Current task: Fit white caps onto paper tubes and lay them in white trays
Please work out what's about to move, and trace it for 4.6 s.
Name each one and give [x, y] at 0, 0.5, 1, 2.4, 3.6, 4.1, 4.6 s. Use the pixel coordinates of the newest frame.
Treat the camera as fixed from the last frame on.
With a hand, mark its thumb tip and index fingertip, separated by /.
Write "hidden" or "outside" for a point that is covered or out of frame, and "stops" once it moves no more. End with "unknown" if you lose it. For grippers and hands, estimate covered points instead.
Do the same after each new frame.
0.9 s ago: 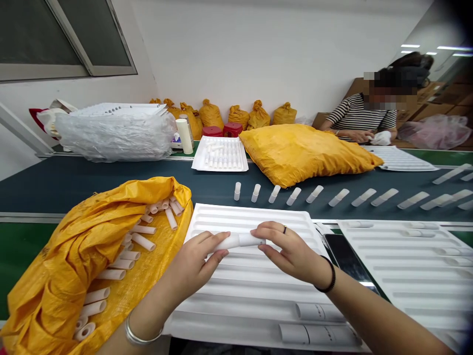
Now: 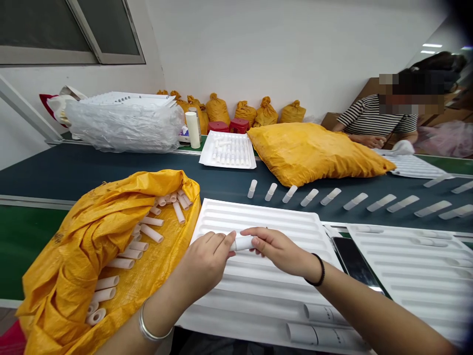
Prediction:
white paper tube: [245, 242] [221, 204] [261, 193] stops
white cap: [233, 244] [211, 200] [263, 187] stops
white paper tube: hidden hidden hidden [239, 245] [238, 194] stops
white cap: hidden hidden hidden [218, 252] [239, 185] stops
white paper tube: hidden hidden hidden [301, 333] [301, 333] [299, 335] [282, 268]
white cap: hidden hidden hidden hidden [168, 229] [213, 243] [251, 265]
left hand: [229, 250]/[237, 232] [182, 236]/[185, 219] unknown
right hand: [251, 240]/[241, 237] [227, 210]/[226, 206] [251, 206]/[251, 204] [246, 240]/[238, 238] [249, 204]/[250, 206] [315, 342]/[297, 332] [290, 276]/[278, 260]

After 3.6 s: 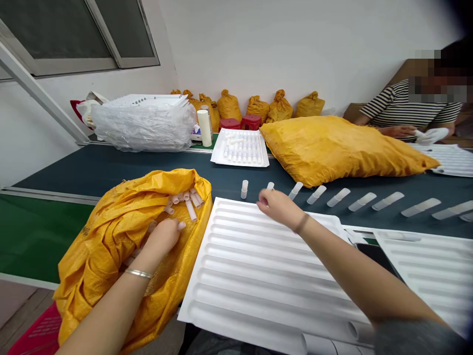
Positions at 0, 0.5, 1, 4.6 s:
white paper tube: [318, 345] [317, 349] [301, 279] [304, 202]
white cap: [180, 226] [228, 248] [273, 279] [311, 193]
left hand: [187, 222]/[182, 220] [229, 250]/[229, 236] [273, 291]/[273, 264] [199, 232]/[195, 219]
right hand: [261, 204]/[262, 207] outside/[314, 345] [308, 287]/[295, 268] [298, 219]/[296, 217]

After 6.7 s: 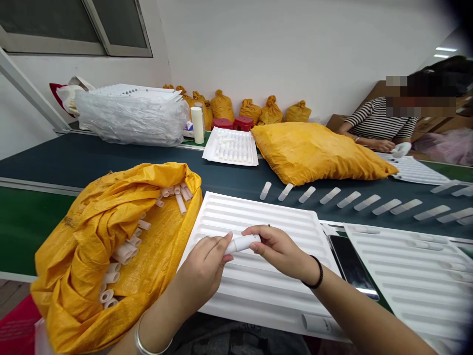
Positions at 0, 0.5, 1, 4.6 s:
white paper tube: [248, 242] [247, 185] [255, 190] [255, 190]
white cap: [230, 247] [243, 186] [257, 183] [257, 183]
white cap: hidden hidden [160, 212] [262, 182]
white paper tube: hidden hidden [346, 325] [335, 290]
left hand: [227, 256]/[236, 235] [158, 225]/[164, 217] [164, 212]/[160, 211] [202, 241]/[201, 231]
right hand: [250, 245]/[243, 237] [241, 191]/[242, 188] [296, 253]/[297, 251] [331, 297]/[325, 281]

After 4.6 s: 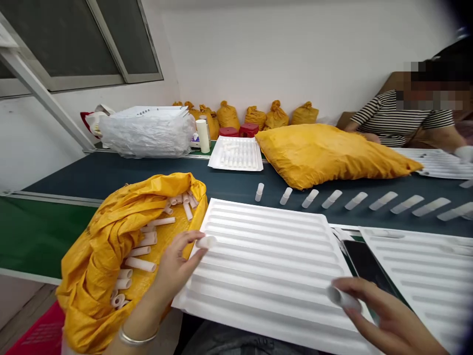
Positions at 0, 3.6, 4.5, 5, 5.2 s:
black smartphone: [370, 268] [370, 268] [383, 274] [360, 261] [363, 267]

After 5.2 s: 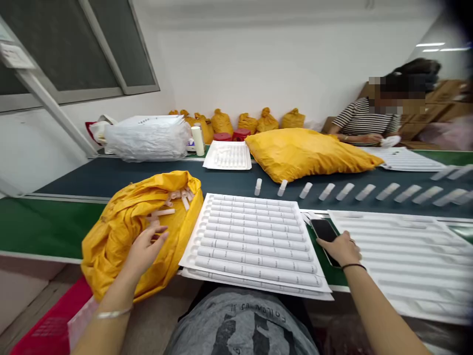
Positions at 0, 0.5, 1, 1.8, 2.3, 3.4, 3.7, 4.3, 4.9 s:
white paper tube: hidden hidden [314, 256] [281, 208] [272, 208] [259, 181] [279, 179] stops
white cap: hidden [184, 201] [210, 200] [273, 197] [267, 197] [261, 173] [281, 171] stops
white cap: hidden hidden hidden hidden hidden hidden [194, 189] [240, 179] [261, 180]
left hand: [168, 232]/[167, 228] [182, 204]/[182, 205] unknown
right hand: [319, 237]/[344, 234] [319, 292]/[307, 285] [323, 274]/[314, 265] [283, 230]/[275, 222] [274, 225]/[266, 223] [261, 186]/[264, 183] [300, 273]/[292, 272] [308, 278]/[293, 277] [286, 236]/[278, 224]

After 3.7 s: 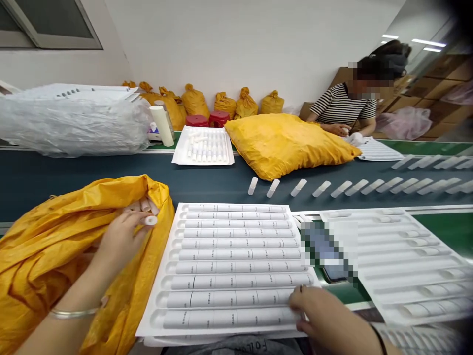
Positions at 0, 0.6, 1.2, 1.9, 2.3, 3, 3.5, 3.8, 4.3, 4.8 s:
white paper tube: hidden hidden [323, 301] [249, 288] [247, 193] [264, 193] stops
white cap: [150, 221] [243, 282] [321, 320] [228, 305] [239, 191] [268, 185] stops
white paper tube: hidden hidden hidden hidden hidden [271, 322] [268, 272] [268, 276] [240, 280] [248, 190]
white cap: hidden hidden hidden hidden hidden [180, 264] [227, 269] [236, 288] [214, 291] [251, 183]
left hand: [152, 222]/[153, 217] [227, 267]/[233, 253] [255, 282]/[261, 265] [233, 272]/[248, 250] [117, 283]/[129, 276] [190, 262]/[190, 247] [222, 257]/[215, 247] [240, 277]/[239, 265] [232, 284]/[228, 248] [81, 284]/[93, 277]
right hand: [305, 312]/[296, 312] [315, 317]/[296, 314] [297, 284]/[286, 267] [257, 266]/[247, 264] [243, 198]/[243, 194] [290, 324]/[275, 317] [270, 266]/[260, 251] [271, 272]/[258, 257] [248, 277]/[237, 265] [245, 191]/[250, 191]

